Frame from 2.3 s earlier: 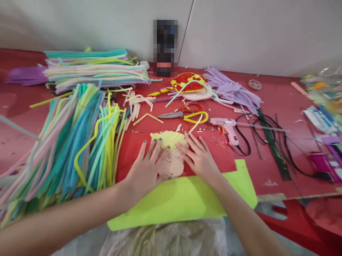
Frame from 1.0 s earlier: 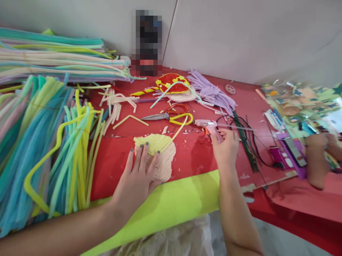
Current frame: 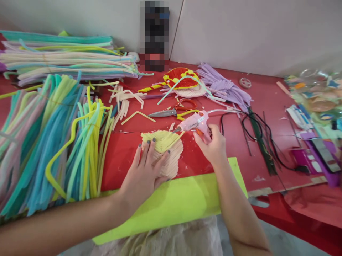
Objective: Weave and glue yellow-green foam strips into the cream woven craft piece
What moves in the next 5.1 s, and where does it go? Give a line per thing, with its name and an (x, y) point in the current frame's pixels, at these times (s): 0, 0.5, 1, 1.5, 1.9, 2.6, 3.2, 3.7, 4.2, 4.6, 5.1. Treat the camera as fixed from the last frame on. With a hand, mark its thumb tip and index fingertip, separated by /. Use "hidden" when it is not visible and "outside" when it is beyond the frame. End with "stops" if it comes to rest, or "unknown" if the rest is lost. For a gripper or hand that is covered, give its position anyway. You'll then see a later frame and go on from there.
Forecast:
pink hot glue gun: (197, 122) (189, 128) (190, 135) (188, 139) (188, 138) (191, 138) (192, 138) (192, 138) (198, 136) stops
pale yellow-green pipe cleaner strip: (177, 139) (177, 146) (177, 150) (175, 151) (176, 151) (177, 150) (178, 150) (178, 150) (181, 150) stops
long translucent glue stick: (226, 111) (219, 113) (218, 118) (216, 120) (217, 118) (222, 118) (227, 117) (228, 117) (238, 119) (228, 120) (233, 119)
left hand: (167, 176)/(168, 152) (167, 176)/(170, 152) (166, 176)/(161, 153) (166, 177)/(160, 153) (166, 176)/(157, 152) unknown
right hand: (194, 134)/(203, 127) (187, 141)/(196, 132) (191, 146)/(200, 137) (190, 150)/(197, 141) (191, 149)/(198, 142) (194, 149)/(199, 141) (196, 149)/(200, 142) (197, 149)/(201, 142) (201, 147)/(206, 140) (197, 148)/(205, 140) (201, 147)/(206, 140)

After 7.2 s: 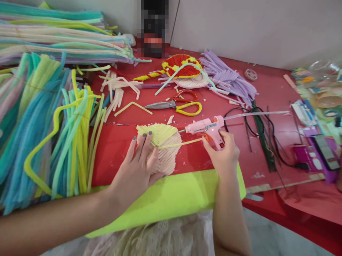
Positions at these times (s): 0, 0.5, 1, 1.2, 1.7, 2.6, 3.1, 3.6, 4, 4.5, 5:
pink hot glue gun: (209, 127) (205, 128) (208, 126) (225, 121) stops
pale yellow-green pipe cleaner strip: (182, 144) (182, 144) (183, 144) (186, 140) (186, 139) (182, 133) (180, 129) (179, 128) (180, 128) (183, 127) (184, 127)
long translucent glue stick: (256, 113) (255, 112) (260, 110) (268, 120) (266, 123) (262, 129) stops
right hand: (204, 139)/(216, 131) (206, 140)/(213, 133) (210, 138)/(216, 131) (215, 133)/(230, 129) unknown

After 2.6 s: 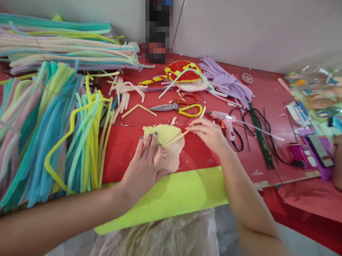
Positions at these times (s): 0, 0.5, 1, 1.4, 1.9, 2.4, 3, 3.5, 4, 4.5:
pale yellow-green pipe cleaner strip: (185, 133) (183, 129) (183, 129) (184, 128) (186, 127) (187, 127) (186, 127) (187, 126) (186, 125) (183, 130)
right hand: (194, 130)/(186, 130) (191, 126)/(183, 127) (189, 125)/(181, 126) (191, 139)/(186, 124) (179, 156)/(173, 141) (179, 158)/(173, 142) (179, 155)/(175, 139) (180, 155)/(175, 139) (184, 150)/(177, 138) (185, 132)/(184, 132)

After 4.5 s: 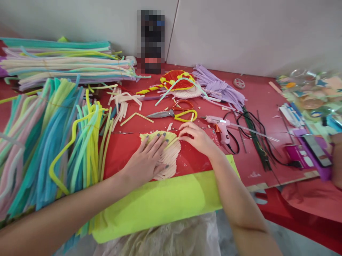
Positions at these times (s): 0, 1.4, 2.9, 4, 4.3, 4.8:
pale yellow-green pipe cleaner strip: (178, 136) (180, 134) (180, 134) (180, 133) (180, 133) (187, 132)
right hand: (180, 137)/(179, 137) (178, 136)/(179, 137) (175, 135)/(178, 134) (174, 135)/(177, 134) (174, 135)/(177, 134) (202, 122)/(200, 125)

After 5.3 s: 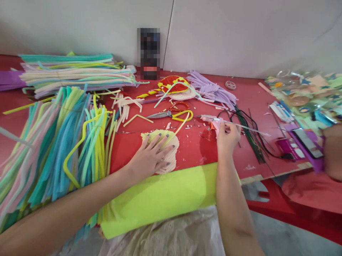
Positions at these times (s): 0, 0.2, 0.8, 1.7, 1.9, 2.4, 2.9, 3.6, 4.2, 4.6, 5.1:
pink hot glue gun: (215, 122) (215, 121) (213, 120) (204, 94) (171, 111) (169, 109) (191, 118) stops
long translucent glue stick: (246, 128) (247, 127) (248, 129) (254, 102) (227, 101) (231, 108) (273, 131) (284, 144) (278, 137) (280, 138) (274, 135)
left hand: (166, 161)/(173, 147) (166, 162)/(173, 147) (167, 162)/(174, 146) (182, 124)/(185, 118) (185, 126)/(185, 128) (178, 125)/(180, 127) (194, 135)/(191, 139) (192, 134)/(190, 139) (191, 135)/(188, 140) stops
right hand: (223, 123)/(221, 126) (204, 128)/(201, 126) (217, 128)/(218, 132) (206, 120)/(205, 120) (183, 130)/(184, 125) (202, 120)/(194, 119) (230, 120)/(217, 120) (226, 120)/(217, 120) (227, 120)/(216, 122) (228, 120)/(216, 124) (227, 120)/(216, 121)

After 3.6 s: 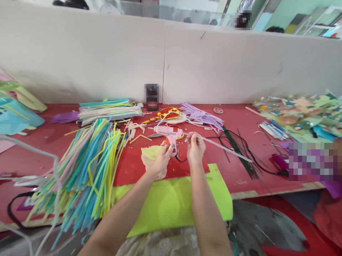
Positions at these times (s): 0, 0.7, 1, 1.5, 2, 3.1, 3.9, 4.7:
pink hot glue gun: (170, 133) (171, 134) (172, 134) (172, 135) hidden (176, 136) (180, 132) (213, 131)
long translucent glue stick: (219, 146) (216, 142) (217, 142) (215, 141) (222, 143) (208, 146) (197, 139) (236, 141)
right hand: (194, 135)/(190, 135) (194, 134)/(191, 137) (195, 134)/(191, 138) (195, 134)/(191, 136) (194, 136)/(191, 136) (189, 135)/(184, 135) (183, 138)/(179, 142) (216, 136)/(212, 141)

